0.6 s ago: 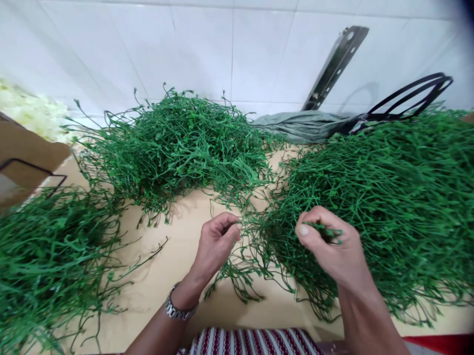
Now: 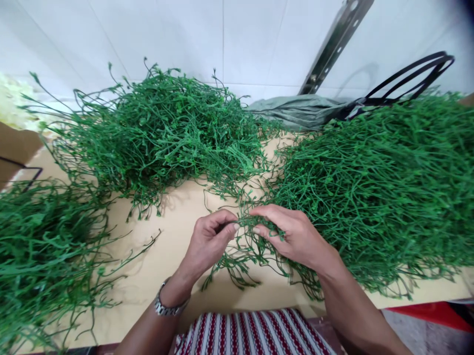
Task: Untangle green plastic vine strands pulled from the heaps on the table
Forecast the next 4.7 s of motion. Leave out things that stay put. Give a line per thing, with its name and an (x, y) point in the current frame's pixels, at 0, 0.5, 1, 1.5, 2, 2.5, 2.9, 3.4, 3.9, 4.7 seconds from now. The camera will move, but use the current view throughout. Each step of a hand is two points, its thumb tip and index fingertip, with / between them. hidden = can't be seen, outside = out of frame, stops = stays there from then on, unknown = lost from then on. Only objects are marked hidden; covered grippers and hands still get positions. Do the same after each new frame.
green plastic vine strand: (237, 256) (236, 259) (224, 264) (227, 267) (226, 276) (227, 277) (230, 281) (222, 276) (218, 279) (212, 279)
small bunch of green plastic sprigs: (267, 229) (270, 245) (286, 230) (263, 240) (264, 243) (268, 241) (274, 228) (261, 234) (258, 251) (262, 246)
left hand: (240, 225)/(240, 229) (234, 235)/(240, 244) (238, 235)/(242, 244) (242, 231)/(242, 235) (238, 234)/(248, 238) (238, 240)/(241, 251) (232, 244)/(236, 260) (241, 230)/(239, 232) (231, 240)/(235, 253) (239, 245)/(237, 258)
right hand: (259, 228)/(249, 212) (268, 242)/(257, 241) (270, 223)/(259, 223) (248, 240)/(242, 231) (249, 238)/(243, 237) (251, 236)/(247, 237) (272, 223)/(264, 225) (246, 235)/(241, 226) (250, 245)/(244, 250) (245, 244)/(246, 249)

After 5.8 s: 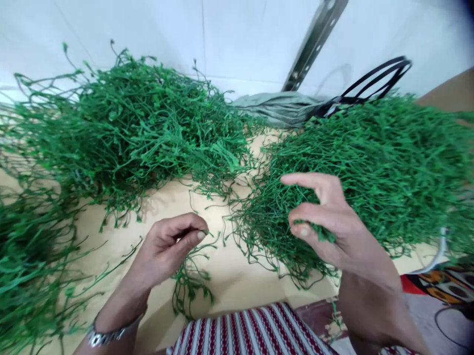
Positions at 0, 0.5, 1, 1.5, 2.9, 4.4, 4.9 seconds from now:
green plastic vine strand: (191, 274) (196, 273) (182, 275) (178, 265) (209, 270) (208, 273) (218, 283)
left hand: (204, 232)/(205, 239) (216, 230)/(214, 234) (184, 205)/(181, 207) (135, 217)/(131, 218) (191, 244)/(191, 253) (195, 240)/(199, 249) (210, 245)/(216, 252)
right hand: (291, 223)/(293, 230) (272, 207)/(278, 184) (240, 248)/(234, 238) (194, 257)/(210, 265) (237, 242)/(224, 231) (223, 236)/(212, 230) (226, 239)/(216, 236)

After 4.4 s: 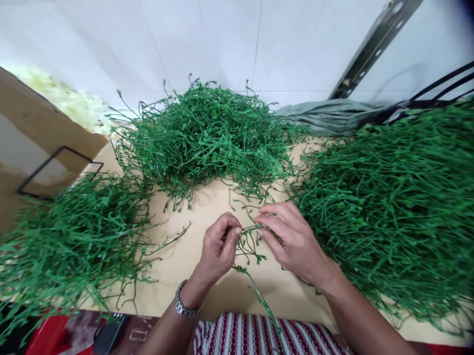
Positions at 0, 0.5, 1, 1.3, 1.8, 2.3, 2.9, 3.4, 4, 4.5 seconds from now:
green plastic vine strand: (249, 258) (256, 271) (253, 272) (247, 270) (254, 275) (255, 278) (239, 287) (230, 267) (271, 264) (273, 266)
left hand: (239, 228)/(241, 236) (249, 237)/(255, 244) (252, 239)/(255, 242) (255, 241)/(252, 241) (257, 241)/(259, 243) (251, 237)/(258, 244) (250, 251)/(251, 266) (251, 241)/(258, 251) (245, 233)/(254, 234) (246, 237)/(253, 239)
right hand: (264, 230)/(254, 222) (266, 233)/(256, 229) (260, 237)/(258, 239) (260, 240)/(260, 241) (256, 241)/(255, 236) (264, 240)/(266, 245) (274, 255)/(275, 267) (288, 246)/(281, 257) (251, 242)/(251, 235) (256, 239)/(252, 236)

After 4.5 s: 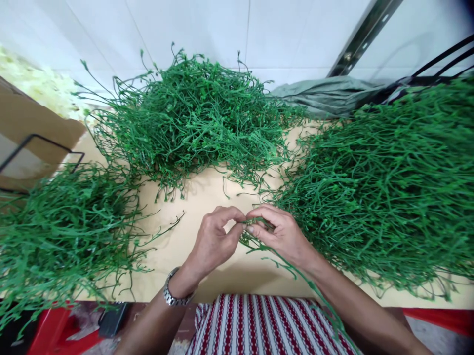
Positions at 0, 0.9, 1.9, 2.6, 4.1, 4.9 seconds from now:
green plastic vine strand: (267, 250) (258, 237) (259, 244) (263, 271) (250, 230) (247, 209)
left hand: (240, 223)/(246, 225) (247, 222)/(246, 226) (240, 234)/(240, 247) (244, 256)/(238, 262) (265, 208)/(254, 221) (256, 207)/(257, 207)
right hand: (250, 225)/(246, 222) (259, 224)/(252, 228) (256, 235)/(261, 244) (272, 252)/(281, 266) (329, 188)/(330, 186) (321, 206)/(316, 189)

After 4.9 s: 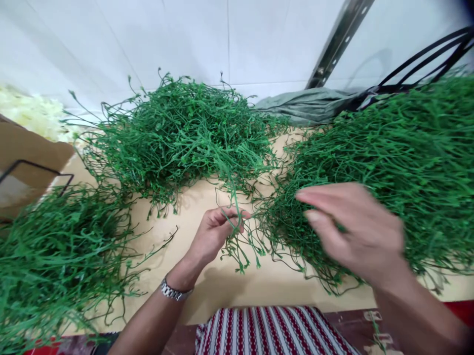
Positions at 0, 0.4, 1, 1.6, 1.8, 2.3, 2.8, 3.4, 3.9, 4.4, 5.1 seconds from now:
green plastic vine strand: (238, 222) (250, 230) (252, 234) (256, 247) (253, 249) (257, 256) (232, 246) (238, 247) (218, 231) (238, 233) (224, 245)
left hand: (246, 219)/(248, 219) (248, 222)/(246, 220) (245, 220)/(242, 222) (241, 224)/(240, 227) (240, 225)/(241, 229) (245, 231)/(254, 231) (242, 224)/(233, 224) (241, 217)/(240, 219) (220, 200)/(214, 207) (237, 210)/(240, 215) (211, 205)/(209, 207)
right hand: (306, 214)/(297, 200) (249, 225)/(243, 226) (253, 226)/(246, 225) (250, 228)/(248, 224) (251, 227)/(249, 226) (251, 229)/(243, 220) (246, 231)/(236, 227) (245, 219)/(239, 218) (245, 224)/(241, 233) (238, 225)/(243, 232) (295, 204)/(291, 209)

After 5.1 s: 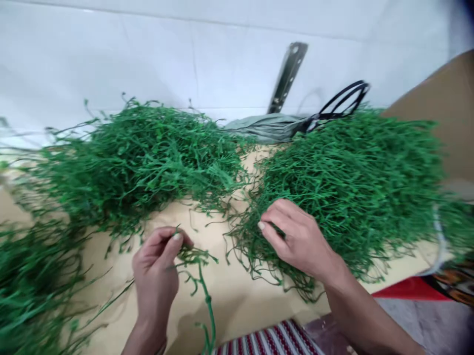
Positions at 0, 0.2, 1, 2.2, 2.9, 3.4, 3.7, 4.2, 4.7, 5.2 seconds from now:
green plastic vine strand: (199, 276) (194, 262) (220, 228) (209, 257) (208, 261) (194, 265) (188, 268) (212, 269) (234, 279) (238, 273)
left hand: (184, 233)/(182, 236) (189, 236)/(186, 235) (208, 230)/(206, 232) (201, 247)/(195, 248) (219, 262)/(209, 249) (211, 265)/(204, 258) (212, 261)/(207, 260) (218, 263)/(215, 259) (211, 269)/(219, 263) (214, 268)/(221, 273)
right hand: (265, 222)/(263, 227) (287, 205)/(289, 208) (237, 253)/(231, 230) (224, 245)/(217, 239) (224, 257)/(210, 253) (225, 269)/(212, 261) (225, 274)/(212, 248) (224, 262)/(219, 269) (224, 264)/(222, 270) (225, 261)/(219, 265)

